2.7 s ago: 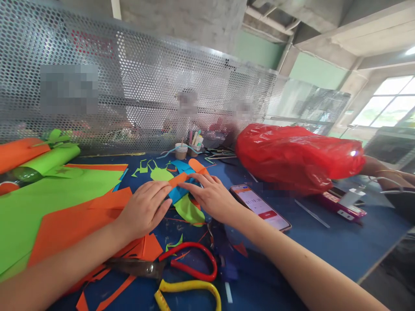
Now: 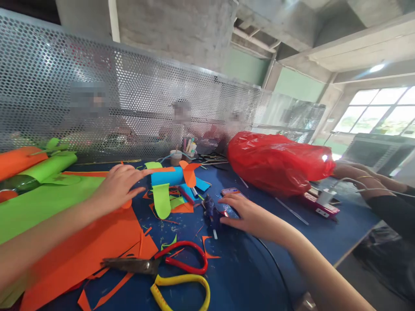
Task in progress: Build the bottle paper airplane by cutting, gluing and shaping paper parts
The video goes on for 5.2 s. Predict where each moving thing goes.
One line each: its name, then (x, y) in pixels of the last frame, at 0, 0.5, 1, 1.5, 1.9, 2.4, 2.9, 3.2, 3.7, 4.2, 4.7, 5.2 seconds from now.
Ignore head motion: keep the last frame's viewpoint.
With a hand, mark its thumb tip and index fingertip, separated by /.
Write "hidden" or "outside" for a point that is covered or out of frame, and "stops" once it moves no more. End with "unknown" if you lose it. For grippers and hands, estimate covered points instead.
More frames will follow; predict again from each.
bottle airplane with paper wings: (165, 177) (156, 181) (157, 188) (166, 180) (162, 183) (156, 184) (147, 182) (143, 181) (142, 180) (143, 181) (144, 182) (146, 185)
long blue paper strip: (202, 184) (202, 184) (202, 184) (202, 184) (202, 184) (202, 184) (202, 184) (202, 184) (202, 184) (202, 184) (202, 184) (189, 177)
left hand: (146, 184)/(151, 172) (125, 195)/(136, 185) (130, 199)/(137, 181) (115, 176)/(122, 174) (115, 178)/(122, 178) (112, 177)/(119, 178) unknown
right hand: (221, 219)/(216, 205) (190, 184)/(188, 166) (186, 194)/(186, 171) (194, 180)/(191, 169) (189, 187)/(187, 173) (187, 185)/(188, 174) (189, 184)/(189, 173) (201, 190)/(198, 191) (188, 199)/(184, 196) (190, 202)/(187, 202) (199, 194)/(193, 189) (193, 188)/(193, 190)

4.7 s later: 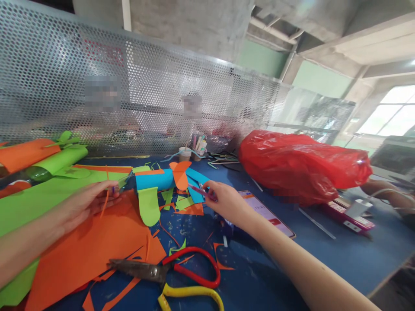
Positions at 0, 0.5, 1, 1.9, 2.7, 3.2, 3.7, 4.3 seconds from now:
bottle airplane with paper wings: (152, 180) (154, 183) (154, 183) hidden (166, 191) (164, 195) (155, 189) (155, 189)
long blue paper strip: (198, 176) (201, 178) (186, 155) (176, 172) stops
beige marker pen: hidden hidden (209, 181) (206, 187) (208, 181) (207, 159) (173, 213) (185, 243)
right hand: (210, 197)/(204, 191) (204, 189)/(203, 191) (205, 173)/(205, 168) (211, 188)/(212, 186) (211, 183)/(212, 179) (221, 152)/(219, 157) (175, 203)/(176, 208) (150, 258)/(172, 245)

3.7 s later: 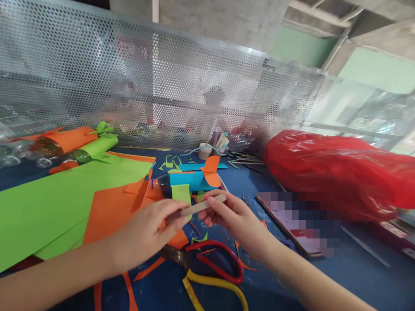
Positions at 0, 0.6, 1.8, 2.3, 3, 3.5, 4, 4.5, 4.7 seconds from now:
bottle airplane with paper wings: (185, 181) (185, 181) (185, 181) (185, 181) (185, 181) (185, 181) (185, 181) (184, 195) (181, 193)
red and yellow handled scissors: (185, 259) (185, 259) (250, 231) (233, 202) (215, 192) (217, 198) (225, 197) stops
beige marker pen: (202, 206) (216, 237) (290, 259) (244, 192) (227, 181) (227, 191) (264, 228) (233, 235) (224, 222)
left hand: (186, 215)/(191, 208) (198, 253)/(197, 268) (173, 204)/(172, 200) (172, 209)/(172, 201) (172, 214)/(177, 203) (175, 219)/(180, 208) (177, 217)/(180, 208) (174, 239)/(182, 230) (168, 237)/(178, 229)
right hand: (207, 197)/(204, 202) (185, 244)/(201, 236) (269, 248)/(271, 256) (240, 203)/(238, 201) (218, 192)/(219, 184) (220, 200)/(223, 194) (252, 235)/(253, 230) (217, 220)/(213, 229) (203, 215)/(204, 214)

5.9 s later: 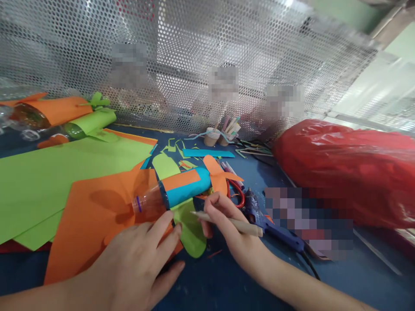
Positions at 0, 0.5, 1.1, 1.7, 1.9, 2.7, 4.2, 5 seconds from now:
bottle airplane with paper wings: (183, 186) (183, 182) (186, 188) (185, 196) (182, 193) stops
beige marker pen: (230, 224) (238, 178) (253, 182) (215, 227) (208, 225) (205, 226) (212, 247) (205, 233)
left hand: (177, 252)/(179, 233) (174, 244)/(174, 220) (179, 252)/(175, 223) (177, 280)/(176, 242) (170, 284)/(180, 245) (171, 283)/(181, 252) (175, 310)/(189, 260) (175, 309)/(186, 262)
right hand: (208, 200)/(209, 213) (226, 170)/(230, 173) (241, 169)/(246, 171) (190, 216)/(198, 218) (188, 213)/(197, 219) (189, 216)/(200, 223) (194, 236)/(204, 243) (189, 225)/(197, 229)

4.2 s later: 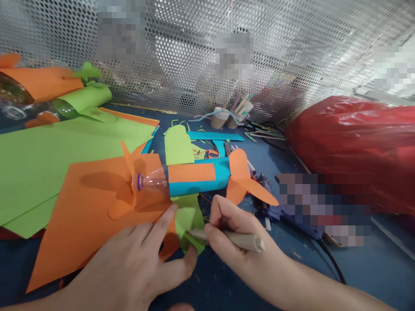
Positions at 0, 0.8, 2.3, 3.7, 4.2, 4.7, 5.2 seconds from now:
beige marker pen: (228, 238) (218, 222) (235, 230) (229, 218) (223, 210) (220, 211) (220, 211)
left hand: (187, 301)/(199, 248) (187, 298)/(196, 250) (186, 294)/(194, 252) (187, 298)/(199, 251) (184, 291)/(197, 250) stops
right hand: (207, 225)/(219, 233) (199, 212)/(209, 218) (215, 222)/(227, 225) (209, 204)/(217, 210) (208, 199)/(217, 206) (203, 199)/(213, 206) (203, 200)/(213, 208)

